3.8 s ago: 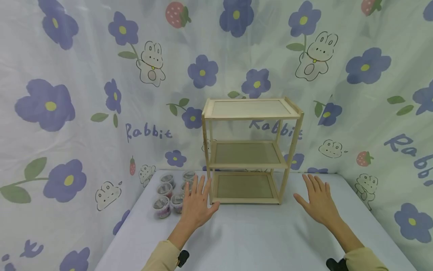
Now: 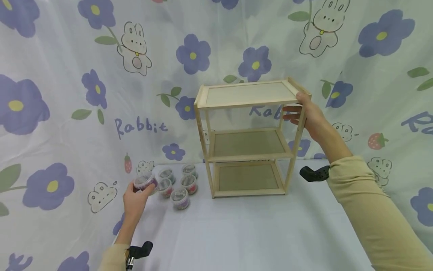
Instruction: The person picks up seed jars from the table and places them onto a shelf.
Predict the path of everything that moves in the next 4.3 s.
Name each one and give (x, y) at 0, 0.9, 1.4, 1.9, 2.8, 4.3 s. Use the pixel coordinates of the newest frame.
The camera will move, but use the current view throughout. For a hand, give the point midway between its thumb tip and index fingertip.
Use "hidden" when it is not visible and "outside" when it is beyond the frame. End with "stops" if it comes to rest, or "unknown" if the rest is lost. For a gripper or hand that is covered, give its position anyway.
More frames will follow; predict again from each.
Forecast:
seed jar with purple label: (145, 183) (153, 145) (160, 135) (165, 119) (185, 88) (260, 79)
left hand: (138, 182) (146, 145) (153, 132) (159, 117) (179, 86) (256, 75)

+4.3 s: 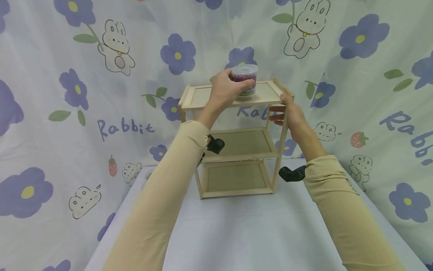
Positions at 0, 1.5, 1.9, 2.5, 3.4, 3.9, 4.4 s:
seed jar with purple label: (244, 80) (269, 82) stops
left hand: (240, 76) (264, 80) (262, 78) (255, 73) (210, 54) (174, 62) (161, 99)

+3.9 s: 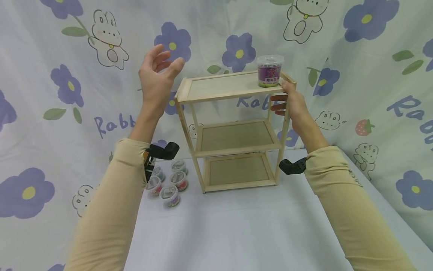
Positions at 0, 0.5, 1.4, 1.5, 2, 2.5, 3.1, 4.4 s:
seed jar with purple label: (170, 196) (170, 196) (170, 196) (170, 196) (170, 196) (171, 192) (170, 192) (167, 180)
left hand: (164, 52) (154, 92) (156, 170) (157, 177) (162, 187) (164, 187) (162, 188) (160, 172)

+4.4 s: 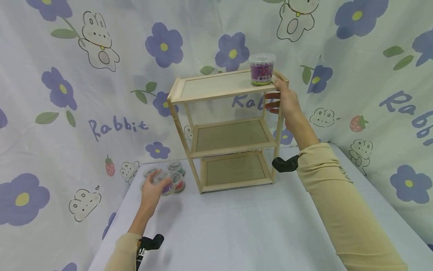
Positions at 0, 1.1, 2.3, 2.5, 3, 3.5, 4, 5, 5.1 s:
seed jar with purple label: (162, 183) (138, 110) (175, 76) (181, 76) (189, 79) (191, 80) stops
left hand: (156, 175) (132, 98) (173, 61) (179, 61) (186, 65) (189, 64) (188, 64) (173, 60) (170, 59)

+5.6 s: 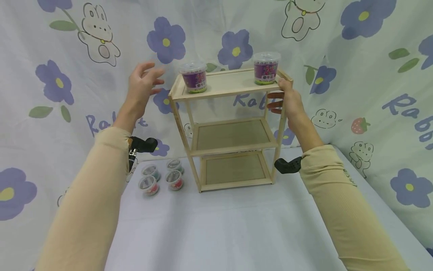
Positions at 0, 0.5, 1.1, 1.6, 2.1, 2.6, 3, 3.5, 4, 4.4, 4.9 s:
seed jar with red label: (175, 180) (175, 180) (175, 180) (175, 180) (174, 179) (173, 178) (174, 179) (174, 175) (175, 177) (180, 181) (194, 182)
left hand: (151, 65) (142, 104) (151, 146) (159, 166) (165, 175) (166, 176) (166, 177) (166, 173) (167, 175) (172, 180) (188, 182)

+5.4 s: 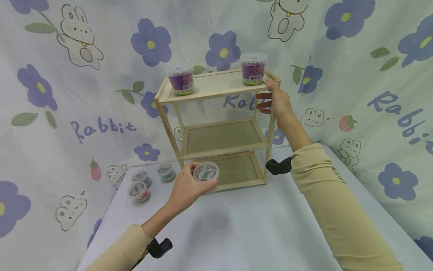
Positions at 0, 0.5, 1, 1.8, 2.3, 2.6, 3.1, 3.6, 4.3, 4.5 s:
seed jar with red label: (206, 175) (217, 142) (233, 127) (246, 130) (254, 131) stops
left hand: (203, 175) (213, 141) (228, 124) (238, 123) (245, 124) (245, 125) (237, 124) (225, 134) (180, 150) (156, 155)

